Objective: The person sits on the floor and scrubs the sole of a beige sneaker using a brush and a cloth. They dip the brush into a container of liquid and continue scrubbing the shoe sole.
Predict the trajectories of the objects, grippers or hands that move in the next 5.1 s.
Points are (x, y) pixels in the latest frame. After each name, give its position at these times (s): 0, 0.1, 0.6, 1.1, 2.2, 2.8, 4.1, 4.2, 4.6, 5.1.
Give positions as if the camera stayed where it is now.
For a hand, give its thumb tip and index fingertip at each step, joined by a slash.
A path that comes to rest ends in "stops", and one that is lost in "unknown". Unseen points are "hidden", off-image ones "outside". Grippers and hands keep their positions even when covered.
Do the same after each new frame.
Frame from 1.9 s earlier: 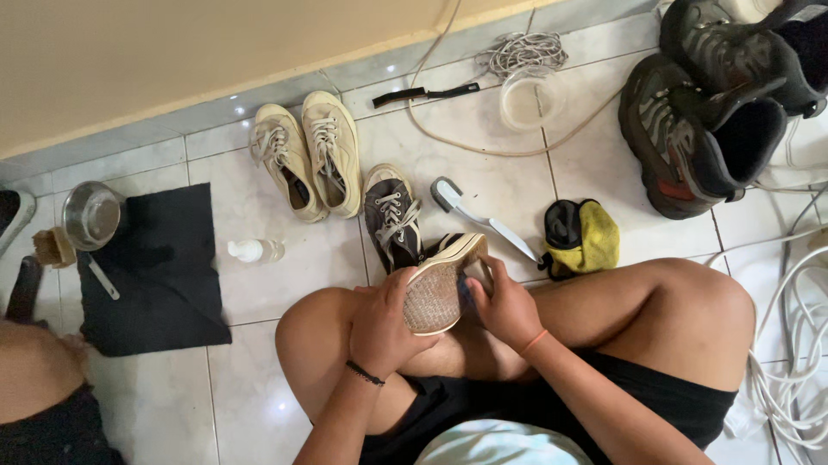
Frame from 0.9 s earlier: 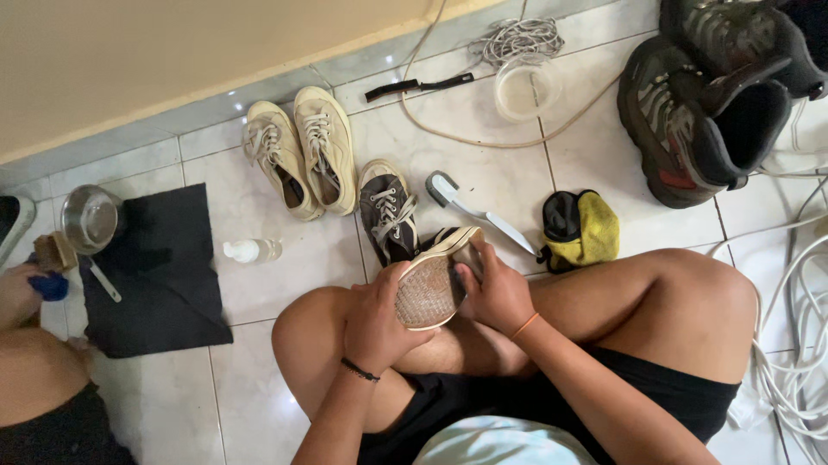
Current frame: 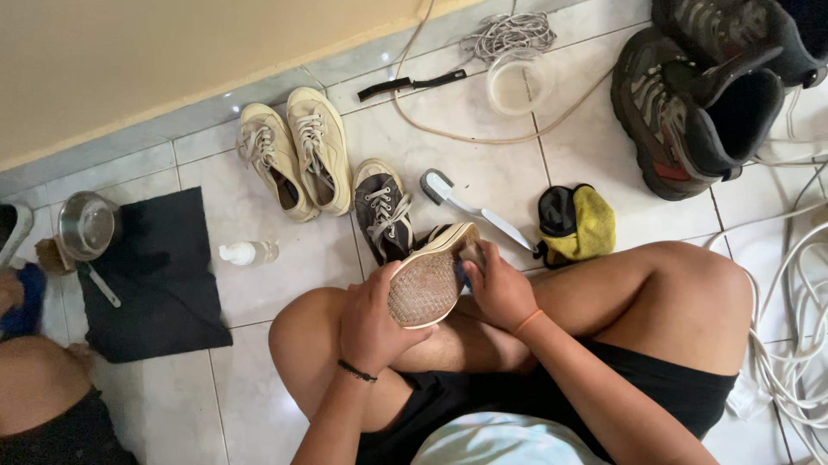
sneaker with brown rubber sole: (428, 279) (423, 278) (428, 278) (455, 298) (483, 336) (474, 323) (481, 302) stops
wooden brush with blue bristles: (471, 258) (461, 258) (502, 256) (546, 234) (523, 235) (567, 105) (519, 82) (524, 79) (524, 72) (532, 63)
left hand: (431, 338)/(402, 268) (430, 336)/(396, 265) (435, 336)/(393, 267) (454, 370)/(399, 297) (491, 237)/(504, 239) (462, 224)/(471, 247) (455, 210)/(467, 235) stops
right hand: (469, 273)/(478, 254) (456, 273)/(465, 252) (501, 251)/(508, 238) (561, 222)/(542, 223) (538, 222)/(508, 227) (575, 100)/(572, 105) (514, 92)/(531, 71) (519, 88)/(534, 69) (524, 84)/(537, 59) (531, 75)/(549, 51)

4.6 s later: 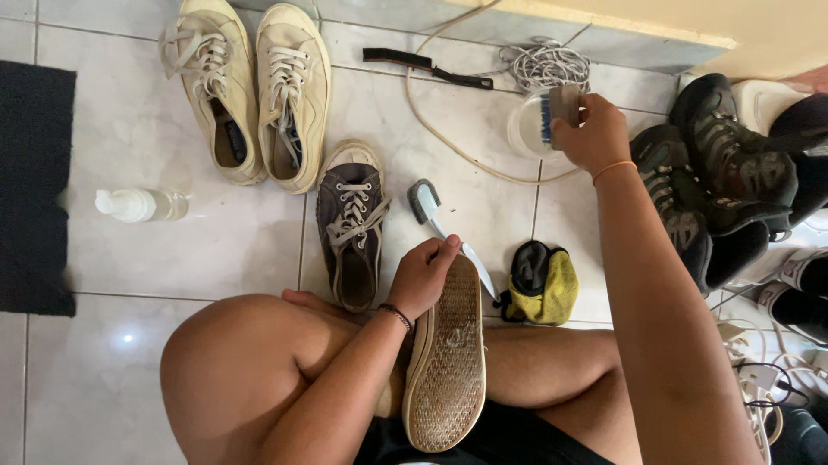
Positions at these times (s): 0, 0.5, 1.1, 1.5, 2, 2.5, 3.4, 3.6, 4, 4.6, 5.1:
sneaker with brown rubber sole: (446, 350) (446, 349) (446, 350) (445, 351) (446, 353) (447, 358) (444, 376) (446, 367) (444, 366) (451, 365) (453, 367)
wooden brush with blue bristles: (560, 115) (573, 110) (565, 115) (566, 117) (567, 262) (557, 276) (464, 337) (471, 357) (455, 373) (484, 330) (482, 332)
left hand: (456, 240)/(453, 269) (457, 239)/(454, 270) (456, 240)/(452, 272) (458, 244)/(457, 269) (457, 252)/(464, 265) (456, 248)/(471, 263) (459, 267)/(477, 287) (460, 264)/(468, 292) (455, 263)/(470, 289) (460, 260)/(482, 275) (458, 264)/(483, 280)
right hand: (557, 128)/(576, 107) (569, 123)/(593, 106) (559, 125)/(584, 110) (561, 132)/(585, 110) (568, 285)/(582, 263) (552, 301)/(572, 279) (457, 363)/(468, 320) (467, 375)/(483, 335) (455, 395)/(469, 358) (481, 343)/(501, 299) (478, 342)/(497, 310)

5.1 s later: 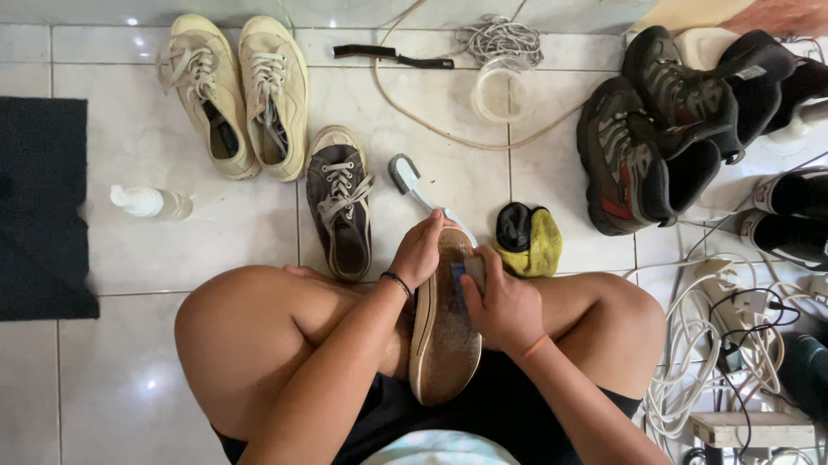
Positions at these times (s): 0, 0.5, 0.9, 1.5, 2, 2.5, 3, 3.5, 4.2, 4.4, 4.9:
wooden brush with blue bristles: (468, 279) (463, 259) (470, 276) (473, 236) (457, 246) (453, 245) (450, 250) (444, 284) (476, 263) (433, 270) (447, 281)
left hand: (437, 217)/(464, 234) (435, 214)/(466, 236) (437, 217)/(467, 237) (435, 219)/(464, 239) (437, 220)/(469, 240) (431, 218)/(462, 241) (427, 218)/(461, 243) (426, 217)/(463, 242) (436, 220)/(468, 251) (416, 211)/(463, 249) (456, 233)/(468, 250)
right hand: (465, 287)/(480, 257) (460, 270)/(473, 240) (465, 287)/(475, 256) (465, 249)/(479, 220) (448, 257)/(463, 230) (440, 257)/(456, 230) (440, 266)/(453, 240) (434, 302)/(441, 269) (469, 273)/(481, 247) (425, 286)/(433, 252) (436, 300)/(444, 263)

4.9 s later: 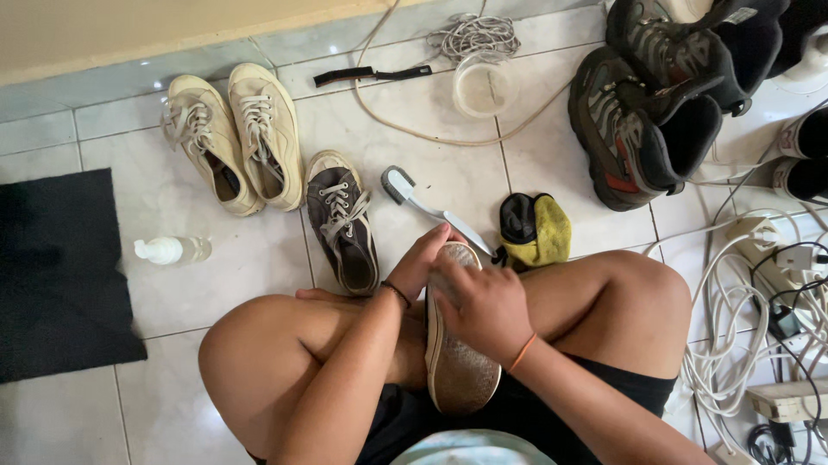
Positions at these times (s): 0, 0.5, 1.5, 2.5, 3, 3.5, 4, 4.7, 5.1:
wooden brush with blue bristles: (444, 284) (439, 321) (445, 319) (461, 276) (456, 281) (446, 274) (454, 268) (438, 326) (431, 293)
left hand: (451, 234)/(468, 249) (456, 239)/(459, 251) (447, 241)/(455, 253) (449, 243)/(463, 250) (450, 243)/(461, 252) (444, 244)/(454, 256) (444, 244)/(457, 254) (441, 236)/(464, 254) (431, 233)/(454, 251)
right hand: (436, 304)/(438, 267) (436, 342)/(430, 305) (438, 335)/(436, 304) (456, 294)/(460, 257) (451, 298)/(457, 265) (440, 290)/(446, 254) (452, 285)/(455, 246) (432, 347)/(428, 310) (422, 312)/(425, 275)

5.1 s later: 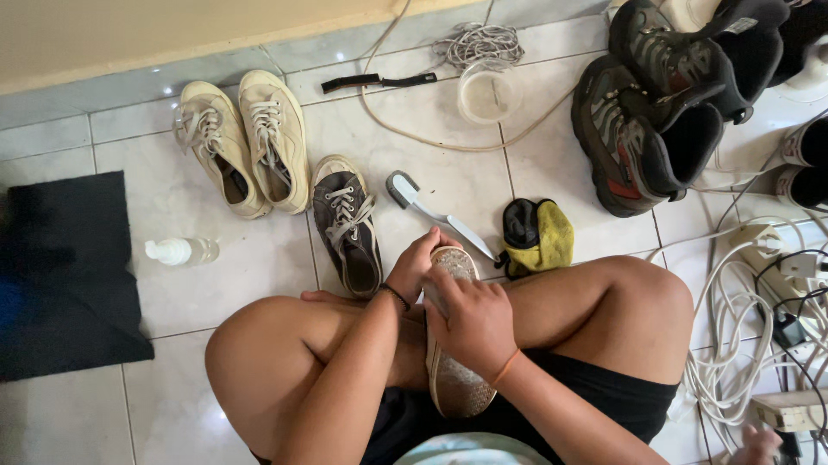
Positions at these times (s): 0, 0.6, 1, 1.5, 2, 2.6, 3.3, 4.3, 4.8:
sneaker with brown rubber sole: (459, 332) (464, 335) (463, 334) (464, 332) (460, 335) (460, 335) (459, 335) (376, 223) (401, 224)
wooden brush with blue bristles: (436, 294) (450, 280) (459, 289) (465, 300) (453, 320) (469, 303) (451, 278) (502, 252) (496, 250)
white and gray long-handled brush: (439, 217) (439, 217) (439, 217) (439, 217) (439, 217) (439, 217) (439, 217) (439, 217) (465, 213)
left hand: (437, 237)/(459, 255) (436, 233)/(471, 259) (430, 228)/(470, 255) (433, 228)/(472, 256) (427, 228)/(464, 259) (437, 231)/(467, 261) (446, 245)/(464, 256) (307, 212)/(302, 221) (387, 224)/(339, 210)
right hand: (427, 313)/(430, 277) (443, 300)/(449, 268) (455, 308)/(456, 275) (459, 319)/(458, 283) (448, 337)/(446, 304) (464, 317)/(471, 290) (446, 297)/(452, 262) (491, 256)/(506, 226) (485, 256)/(496, 227)

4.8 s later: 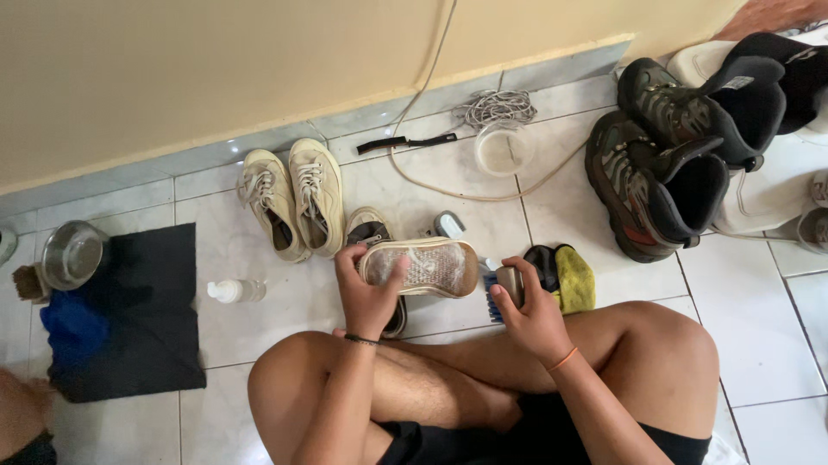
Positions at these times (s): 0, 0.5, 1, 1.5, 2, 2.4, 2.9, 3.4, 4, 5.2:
sneaker with brown rubber sole: (417, 267) (414, 251) (409, 244) (405, 231) stops
wooden brush with blue bristles: (505, 292) (506, 293) (482, 250) (463, 218) (446, 239) (446, 241) (448, 232) (444, 221) (410, 237) (450, 234)
white and gray long-handled brush: (479, 257) (492, 253) (483, 237) (465, 233) stops
left hand: (404, 267)/(364, 255) (411, 288)/(384, 233) (404, 284)/(367, 238) (401, 270)/(370, 219) (407, 271)/(386, 221) (408, 274)/(388, 224) (403, 269)/(381, 219) (409, 267)/(387, 219) stops
right hand: (494, 298)/(505, 270) (500, 294)/(510, 270) (479, 255)/(492, 224) (461, 214)/(466, 197) (445, 247)/(459, 234) (444, 247)/(460, 240) (445, 233)/(463, 232) (437, 224)/(459, 223) (407, 236)/(426, 230) (448, 241)/(468, 235)

